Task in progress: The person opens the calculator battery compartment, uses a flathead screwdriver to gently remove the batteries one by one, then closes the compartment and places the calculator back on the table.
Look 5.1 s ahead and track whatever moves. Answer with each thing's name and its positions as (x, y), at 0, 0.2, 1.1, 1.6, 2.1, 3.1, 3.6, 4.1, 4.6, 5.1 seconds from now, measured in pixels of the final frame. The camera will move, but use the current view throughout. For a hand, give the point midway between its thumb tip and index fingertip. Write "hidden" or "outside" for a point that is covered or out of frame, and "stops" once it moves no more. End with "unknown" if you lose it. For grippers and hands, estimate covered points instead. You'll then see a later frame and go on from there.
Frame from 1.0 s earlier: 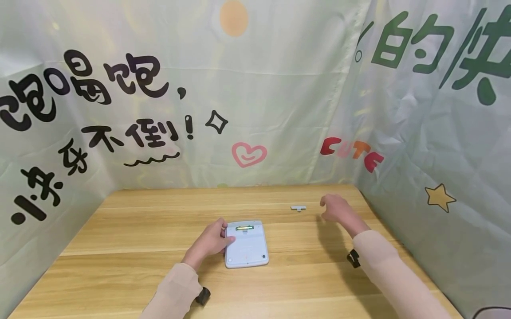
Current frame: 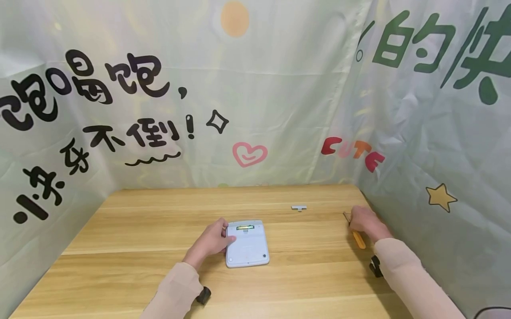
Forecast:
yellow-handled flathead screwdriver: (355, 233) (355, 233) (342, 225) (329, 221) (322, 218) (300, 213) (293, 212) (285, 212) (280, 213) (274, 214)
right hand: (361, 229) (361, 229) (348, 226) (335, 225) (326, 220) (304, 216) (296, 215) (289, 215) (284, 217) (278, 218)

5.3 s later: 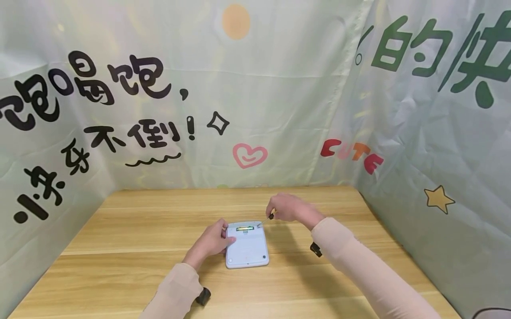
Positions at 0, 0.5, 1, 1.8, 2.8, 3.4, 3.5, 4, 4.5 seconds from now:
yellow-handled flathead screwdriver: (272, 214) (268, 216) (266, 216) (259, 219) (261, 219) (267, 217) stops
right hand: (276, 219) (272, 219) (270, 219) (266, 215) (267, 214) (272, 219) stops

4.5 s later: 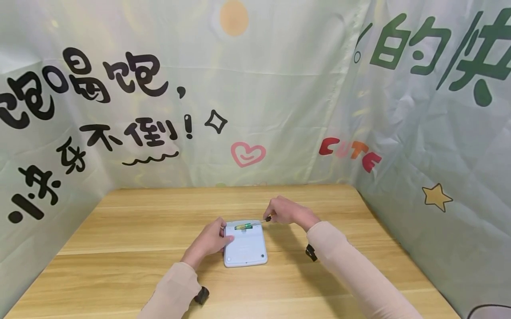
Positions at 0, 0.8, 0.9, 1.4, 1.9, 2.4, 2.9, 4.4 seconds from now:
yellow-handled flathead screwdriver: (269, 218) (269, 218) (270, 219) (270, 222) (275, 217) (285, 218) (296, 220) (323, 228)
right hand: (272, 221) (271, 221) (272, 221) (274, 223) (279, 220) (287, 219) (298, 221) (329, 225)

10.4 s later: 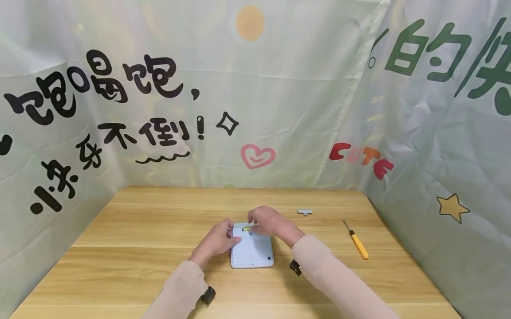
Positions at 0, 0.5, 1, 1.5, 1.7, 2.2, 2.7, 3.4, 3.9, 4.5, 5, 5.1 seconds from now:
green and gold battery: (250, 229) (249, 228) (249, 229) (249, 229) (249, 229) (248, 229) (251, 228) (266, 231) (278, 234) (286, 234) (291, 233) (292, 233)
right hand: (254, 228) (252, 229) (250, 229) (251, 230) (251, 230) (251, 230) (254, 232) (261, 231) (271, 229) (281, 228) (286, 227) (287, 227)

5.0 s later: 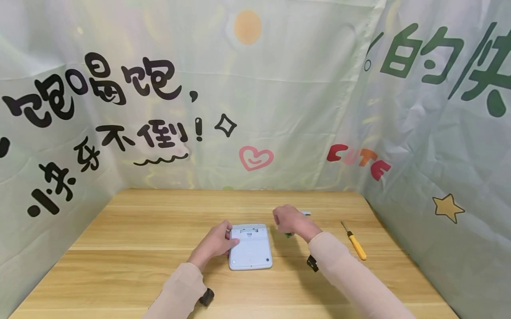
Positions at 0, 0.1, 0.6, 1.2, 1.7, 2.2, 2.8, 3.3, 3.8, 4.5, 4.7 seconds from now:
green and gold battery: (289, 234) (290, 234) (296, 233) (304, 234) (309, 233) (314, 234) (320, 235) (324, 236) (330, 237) (336, 240) (338, 241)
right hand: (285, 228) (285, 228) (292, 228) (300, 227) (306, 226) (311, 227) (318, 228) (323, 229) (328, 230) (337, 232) (338, 233)

